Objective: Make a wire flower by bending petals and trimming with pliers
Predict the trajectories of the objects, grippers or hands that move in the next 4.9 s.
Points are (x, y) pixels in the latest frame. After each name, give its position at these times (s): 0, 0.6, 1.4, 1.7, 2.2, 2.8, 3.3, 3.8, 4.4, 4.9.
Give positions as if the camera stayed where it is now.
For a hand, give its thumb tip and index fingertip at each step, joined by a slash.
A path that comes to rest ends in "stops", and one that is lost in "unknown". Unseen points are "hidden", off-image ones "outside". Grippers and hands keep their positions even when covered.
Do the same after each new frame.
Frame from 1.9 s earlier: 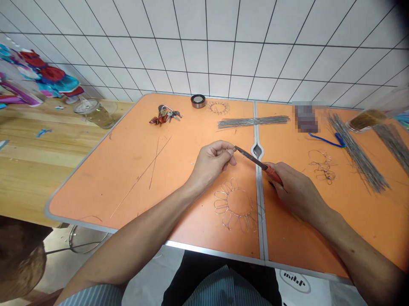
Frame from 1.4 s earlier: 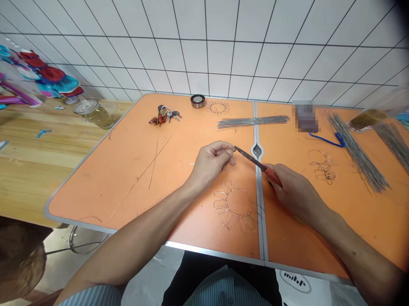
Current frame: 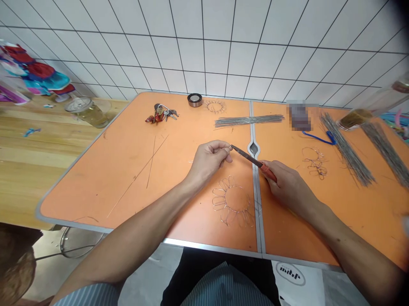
red-handled needle-nose pliers: (258, 163) (260, 160) (254, 170) (256, 171) (255, 171) (256, 170) (253, 168) (257, 165) stops
short thin wire piece: (228, 150) (228, 148) (227, 142) (228, 143) (228, 144) (227, 147) (226, 146) (227, 138) stops
left hand: (233, 148)/(233, 152) (230, 148)/(230, 151) (228, 144)/(231, 144) (229, 144)/(230, 146) (229, 145)/(230, 148) (228, 148)/(230, 150) (228, 145)/(229, 148) (223, 142)/(230, 140) (226, 143)/(232, 144) (225, 145)/(231, 146)
right hand: (265, 168)/(260, 174) (269, 167)/(267, 155) (255, 179)/(247, 183) (255, 177)/(248, 184) (256, 177)/(250, 188) (253, 178)/(255, 184) (254, 177)/(251, 180) (254, 176)/(253, 188) (253, 175)/(250, 177) (254, 174)/(252, 178)

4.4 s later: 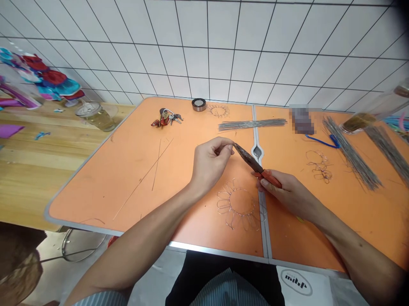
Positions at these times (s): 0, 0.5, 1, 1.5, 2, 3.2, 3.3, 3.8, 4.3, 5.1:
right hand: (257, 178)/(254, 181) (258, 177)/(256, 181) (259, 178)/(261, 185) (257, 180)/(258, 185) (258, 179)/(257, 184) (263, 173)/(269, 184) (264, 172)/(265, 182) (266, 172)/(258, 169) (268, 170)/(259, 172) (261, 175)/(262, 183)

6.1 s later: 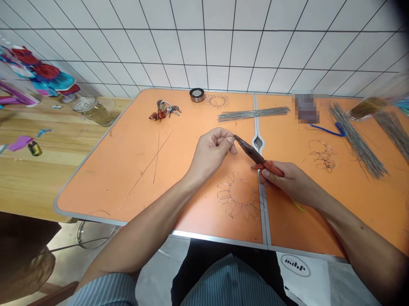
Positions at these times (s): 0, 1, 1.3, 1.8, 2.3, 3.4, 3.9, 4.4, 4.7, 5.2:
left hand: (235, 138)/(233, 142) (236, 137)/(237, 139) (235, 136)/(237, 138) (236, 137)/(236, 139) (234, 137)/(235, 139) (233, 138)/(235, 143) (230, 132)/(231, 136) (236, 134)/(235, 139) stops
right hand: (257, 170)/(264, 182) (259, 173)/(264, 189) (258, 173)/(257, 187) (259, 175)/(251, 181) (256, 173)/(254, 182) (258, 170)/(254, 176) (263, 166)/(263, 172) (262, 164)/(260, 171) (263, 163)/(260, 169) (265, 162)/(259, 165)

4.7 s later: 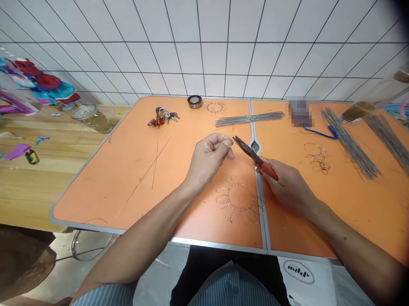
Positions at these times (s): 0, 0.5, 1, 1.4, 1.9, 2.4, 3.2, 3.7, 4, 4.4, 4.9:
red-handled needle-nose pliers: (259, 161) (258, 161) (257, 162) (256, 162) (257, 162) (257, 160) (258, 162) (255, 165) stops
short thin wire piece: (231, 140) (230, 140) (229, 141) (228, 142) (231, 145) (228, 145) (228, 143) (227, 145) stops
left hand: (234, 140)/(232, 146) (232, 141)/(231, 147) (232, 141)/(230, 147) (230, 143)/(230, 148) (233, 147)/(233, 148) (231, 145)/(231, 148) (231, 145)/(230, 148) (231, 147)/(230, 151) stops
right hand: (260, 166)/(257, 172) (262, 166)/(256, 168) (260, 167)/(254, 168) (260, 168)/(255, 172) (263, 167)/(257, 167) (263, 166)/(256, 157) (260, 171)/(258, 176) (257, 173)/(255, 177) (257, 173)/(255, 177) (258, 174)/(258, 181) (258, 175)/(264, 184)

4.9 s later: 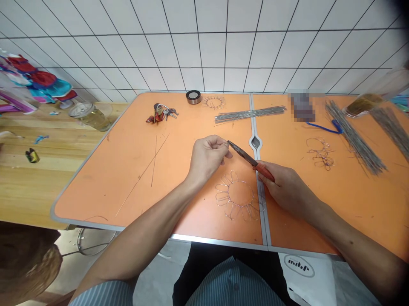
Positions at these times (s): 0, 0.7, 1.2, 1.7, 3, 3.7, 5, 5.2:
red-handled needle-nose pliers: (254, 163) (259, 159) (269, 151) (284, 148) stops
short thin wire piece: (226, 144) (228, 143) (227, 150) (233, 158) (269, 161) (255, 175) (270, 159) (278, 155)
large wire flower with looped petals: (237, 196) (237, 196) (237, 196) (237, 196) (237, 196) (240, 200) (245, 177) (247, 177)
left hand: (230, 145)/(229, 150) (232, 143)/(230, 145) (233, 143)/(230, 144) (235, 145)/(230, 144) (234, 174)/(236, 168) (235, 182)/(234, 185) (248, 160)/(244, 163) (247, 155)/(246, 161)
right hand: (259, 172)/(265, 180) (261, 168)/(257, 171) (272, 159)/(268, 154) (279, 151)/(285, 148) (268, 155)/(275, 160) (250, 178)/(257, 180) (265, 161)/(271, 162) (270, 156)/(277, 160)

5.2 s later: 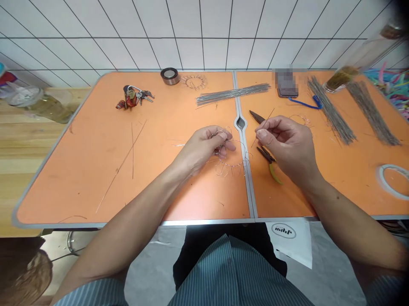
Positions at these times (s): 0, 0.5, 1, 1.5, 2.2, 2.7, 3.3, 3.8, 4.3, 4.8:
red-handled needle-nose pliers: (261, 120) (261, 120) (261, 120) (261, 120) (261, 120) (261, 120) (261, 120) (261, 120) (261, 120) (272, 129)
short thin wire piece: (261, 130) (248, 140) (242, 142) (240, 143) (241, 142) (238, 141) (226, 126) (226, 123) (225, 123) (206, 111)
large wire flower with looped petals: (233, 156) (232, 159) (232, 162) (232, 163) (234, 168) (235, 171) (232, 163) (234, 163) (235, 163) (226, 147)
left hand: (231, 134)/(231, 140) (234, 136)/(235, 142) (237, 141)/(236, 146) (236, 147)/(239, 147) (247, 149)/(239, 158) (246, 151)/(239, 157) (233, 137)/(230, 143) (234, 136)/(229, 144) (234, 137)/(230, 141) (215, 119)/(210, 125)
right hand: (253, 132)/(260, 135) (245, 133)/(253, 137) (247, 139)/(245, 144) (244, 139)/(245, 146) (236, 141)/(244, 143) (231, 141)/(242, 144) (234, 148)/(235, 150) (231, 148)/(234, 150) (231, 152)/(237, 154) (272, 137)/(276, 132)

